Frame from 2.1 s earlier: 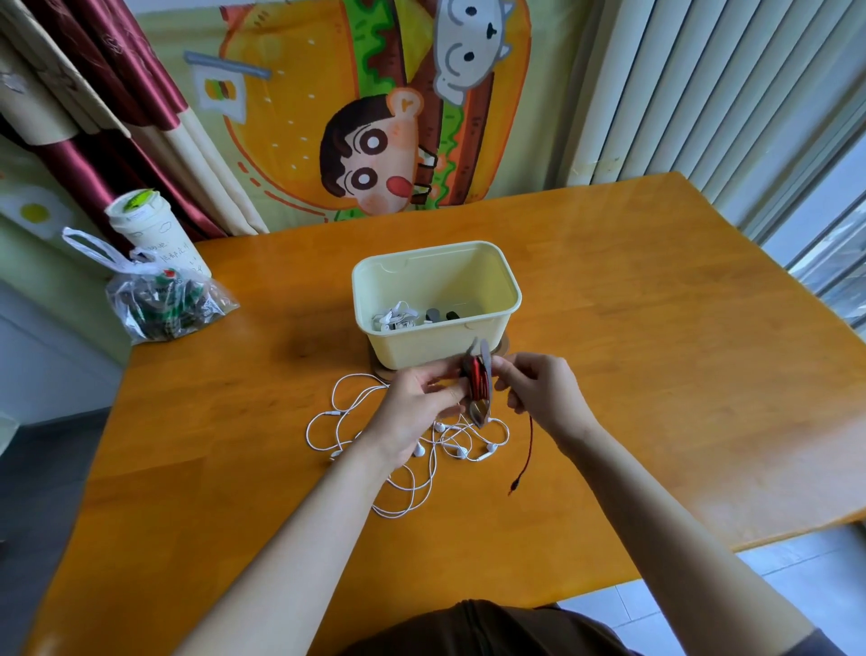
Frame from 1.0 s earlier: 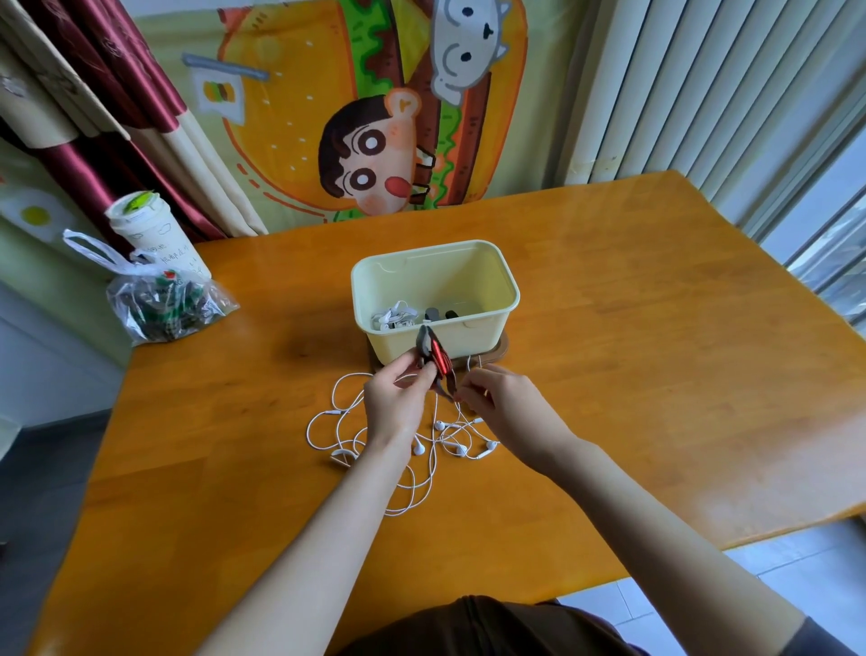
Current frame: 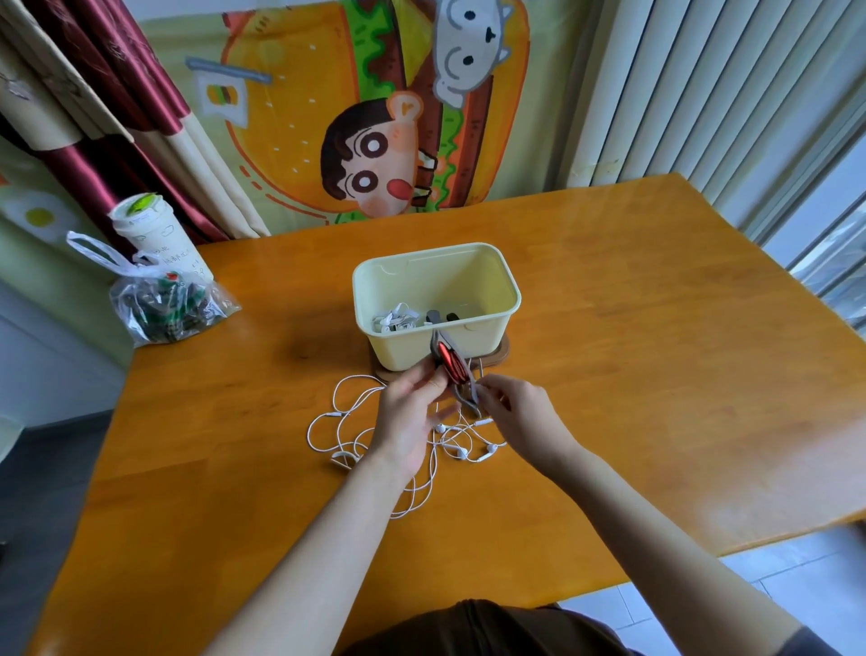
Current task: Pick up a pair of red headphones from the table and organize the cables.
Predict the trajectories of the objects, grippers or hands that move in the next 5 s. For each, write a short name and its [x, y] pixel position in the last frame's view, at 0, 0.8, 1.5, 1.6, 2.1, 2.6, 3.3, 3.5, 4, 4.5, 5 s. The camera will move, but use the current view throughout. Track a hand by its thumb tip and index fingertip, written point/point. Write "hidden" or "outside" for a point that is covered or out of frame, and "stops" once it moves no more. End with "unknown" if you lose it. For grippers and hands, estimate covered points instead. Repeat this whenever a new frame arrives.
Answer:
red earphones with gray cable winder: [453, 365] [427, 367] [433, 373] [436, 378] [466, 393] [467, 381] [461, 372] [462, 377] [470, 380] [467, 373] [462, 367]
left hand: [448, 373]/[455, 351] [420, 364]/[427, 367] [426, 367]/[435, 373] [426, 374]/[433, 374] [459, 396]/[461, 365] [471, 388]/[467, 359] [474, 382]/[457, 351] [478, 386]/[465, 353] [463, 364]/[469, 362] [458, 368]/[464, 354] [459, 366]/[458, 352]
right hand: [477, 386]/[469, 401] [466, 403]/[461, 407] [458, 415]/[453, 416] [462, 414]/[456, 415] [475, 388]/[476, 393] [472, 375]/[475, 367] [483, 372]/[483, 358] [479, 374]/[472, 364] [480, 375]/[472, 362] [474, 371]/[479, 352] [470, 365]/[468, 338]

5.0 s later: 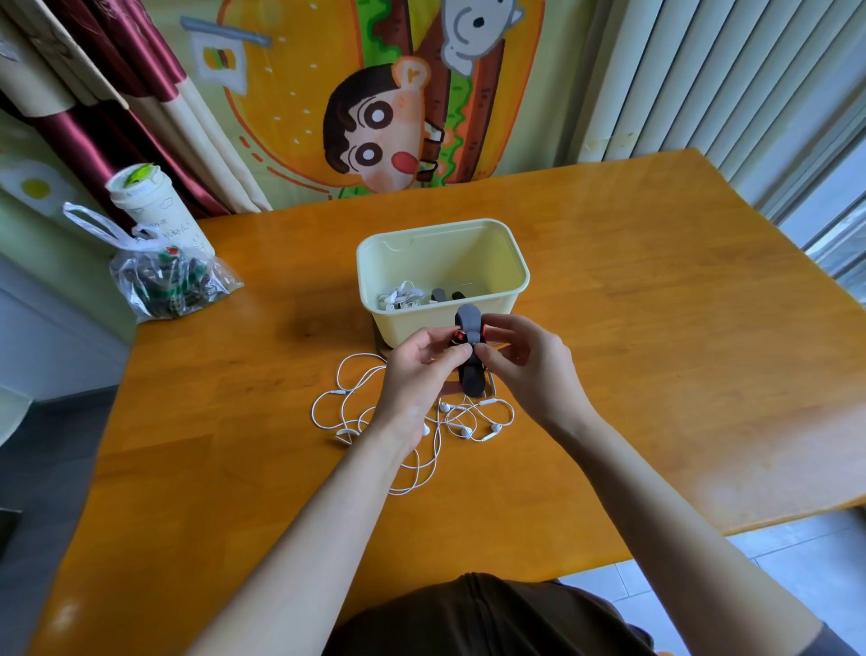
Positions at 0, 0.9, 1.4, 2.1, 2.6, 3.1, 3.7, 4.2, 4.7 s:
right hand: [478, 344]/[476, 316] [477, 349]/[468, 318] [478, 352]/[464, 321] [475, 336]/[475, 334] [478, 339]/[476, 337] [472, 343]/[473, 344] [465, 348]/[471, 348] [466, 347]/[473, 330] [467, 341]/[457, 321]

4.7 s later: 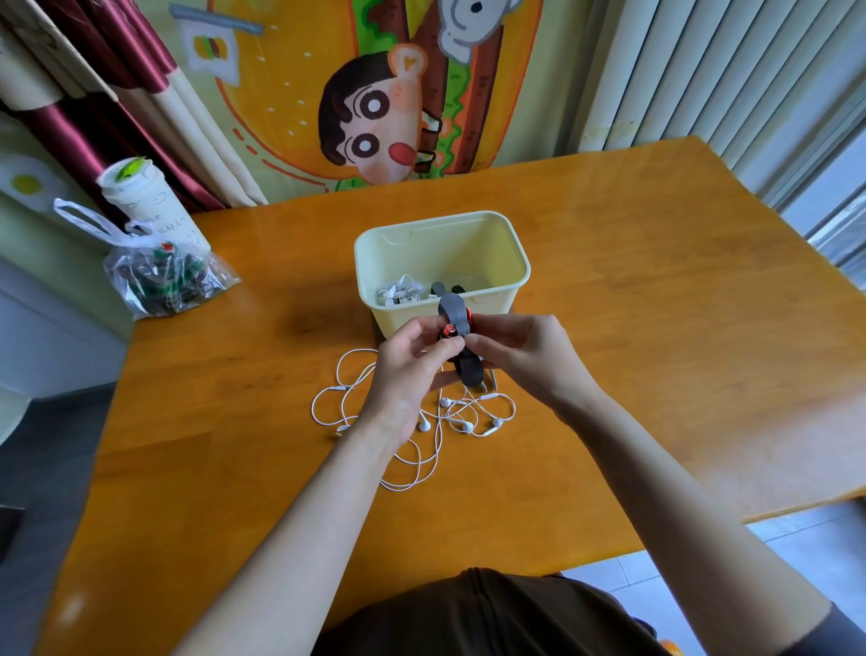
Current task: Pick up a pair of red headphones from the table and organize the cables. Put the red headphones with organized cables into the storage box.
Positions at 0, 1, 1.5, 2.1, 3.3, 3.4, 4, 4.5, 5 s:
red earphones with gray cable winder: [460, 335] [456, 344] [455, 333] [461, 348] [444, 278] [443, 280] [438, 286] stops
light gray wired earphones: [479, 410] [479, 410] [479, 410] [479, 410] [479, 410] [479, 410] [479, 410] [455, 426] [469, 404]
left hand: [460, 339]/[460, 321] [451, 346]/[454, 327] [457, 339]/[454, 323] [453, 356]/[463, 333] [392, 304]/[398, 299] [391, 307]/[397, 301] [396, 375]/[403, 367] [405, 442]/[400, 440] [382, 428]/[384, 404]
right hand: [469, 337]/[458, 317] [468, 344]/[464, 325] [464, 342]/[462, 322] [469, 349]/[468, 338] [456, 273]/[463, 269] [448, 276]/[462, 278] [433, 386]/[435, 369] [478, 404]/[469, 390] [419, 427]/[414, 411]

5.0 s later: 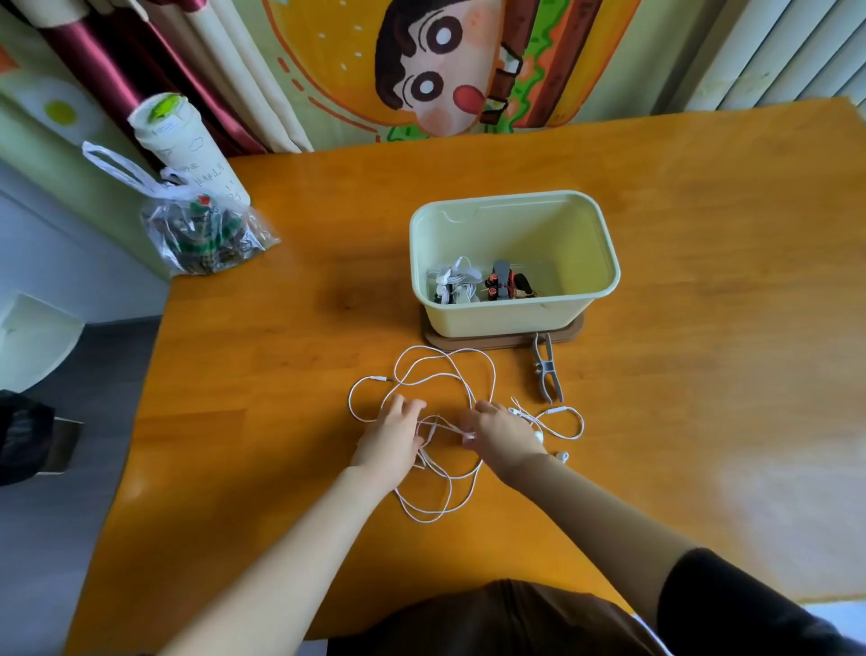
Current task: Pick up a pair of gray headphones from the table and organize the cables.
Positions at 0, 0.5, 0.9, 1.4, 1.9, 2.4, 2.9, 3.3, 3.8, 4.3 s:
light gray wired earphones: [521, 419] [540, 388] [551, 404] [568, 415] [527, 430] [537, 413] [562, 424] [549, 420] [566, 401] [572, 442]
left hand: [423, 430]/[426, 404] [457, 381]/[463, 405] [538, 378]/[530, 307] [549, 402]/[550, 416] [527, 367]/[532, 367] [452, 368]/[463, 372] [553, 408]/[532, 373] [507, 354]/[515, 373] [426, 341]/[427, 360] [505, 347]/[501, 344]
right hand: [462, 434]/[457, 414] [569, 318]/[563, 326] [530, 342]/[532, 354] [610, 292]/[600, 304] [524, 400]/[522, 369] [540, 383]/[542, 392] [534, 340]/[529, 353] [534, 376]/[509, 351] [633, 317]/[614, 338] [524, 357]/[505, 361]

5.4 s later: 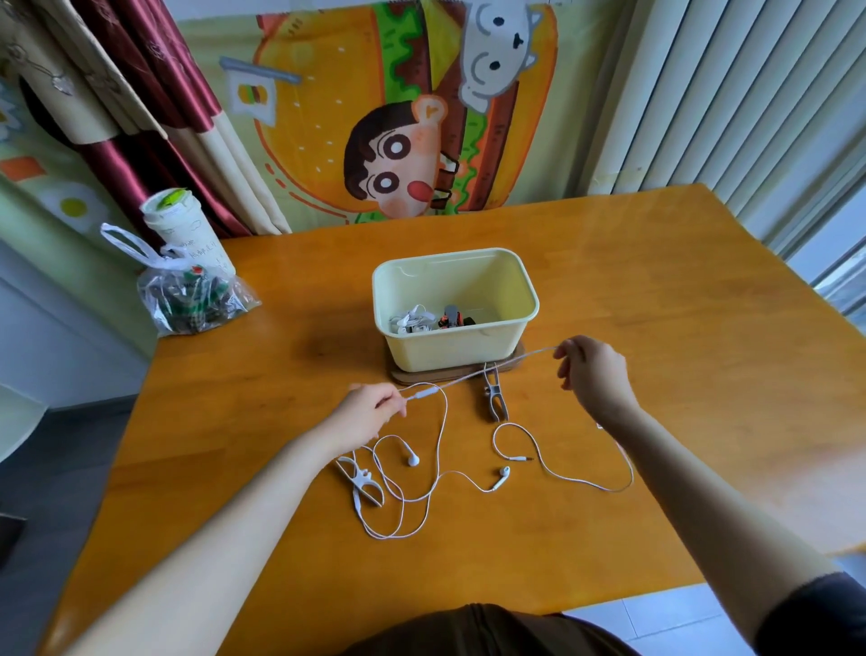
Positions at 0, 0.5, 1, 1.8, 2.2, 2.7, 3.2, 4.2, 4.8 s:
light gray wired earphones: [507, 385] [498, 439] [504, 419] [475, 432] [471, 418] [468, 416] [469, 411] [477, 398] [481, 404]
left hand: [399, 396]/[405, 417] [447, 402]/[450, 418] [431, 417]/[436, 437] [468, 436]/[468, 432] [455, 408]/[453, 401] [473, 412]/[473, 394] [471, 409]/[467, 410] [455, 396]/[452, 397] [473, 418]/[462, 387]
right hand: [571, 339]/[554, 359] [466, 405]/[458, 370] [520, 399]/[508, 403] [477, 419]/[480, 422] [479, 412]/[480, 417] [473, 407]/[472, 411] [473, 403]/[473, 411] [489, 384]/[488, 392] [493, 384]/[490, 394]

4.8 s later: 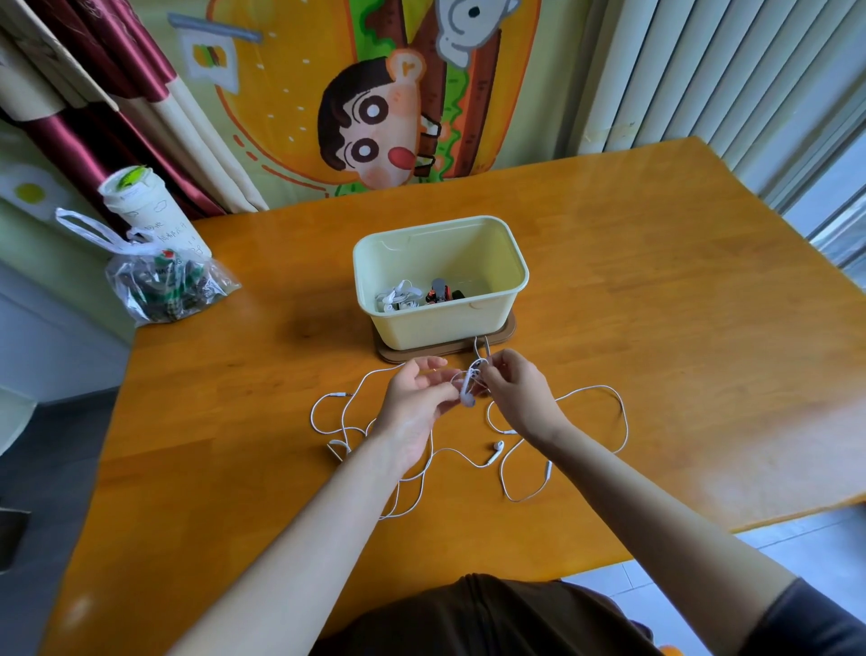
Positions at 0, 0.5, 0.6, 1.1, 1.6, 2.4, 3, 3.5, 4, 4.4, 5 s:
light gray wired earphones: [471, 381] [475, 384] [475, 382] [468, 377] [457, 390] [464, 384] [452, 394] [456, 399] [452, 401] [450, 404] [456, 410]
left hand: [463, 396]/[450, 366] [473, 401]/[483, 394] [474, 400]/[479, 391] [450, 384]/[455, 366] [456, 360]/[458, 367] [432, 370]/[434, 360] [446, 372]/[446, 360] [441, 391]/[456, 396] [438, 383]/[450, 371] [435, 372]/[448, 369] [439, 379]/[443, 392]
right hand: [483, 361]/[480, 370] [482, 352]/[479, 360] [484, 351]/[480, 359] [482, 354]/[477, 365] [460, 377]/[456, 397] [486, 362]/[473, 372] [457, 377]/[460, 384] [468, 372]/[466, 380] [478, 386]/[472, 400] [473, 367]/[461, 381] [461, 363]/[457, 377]

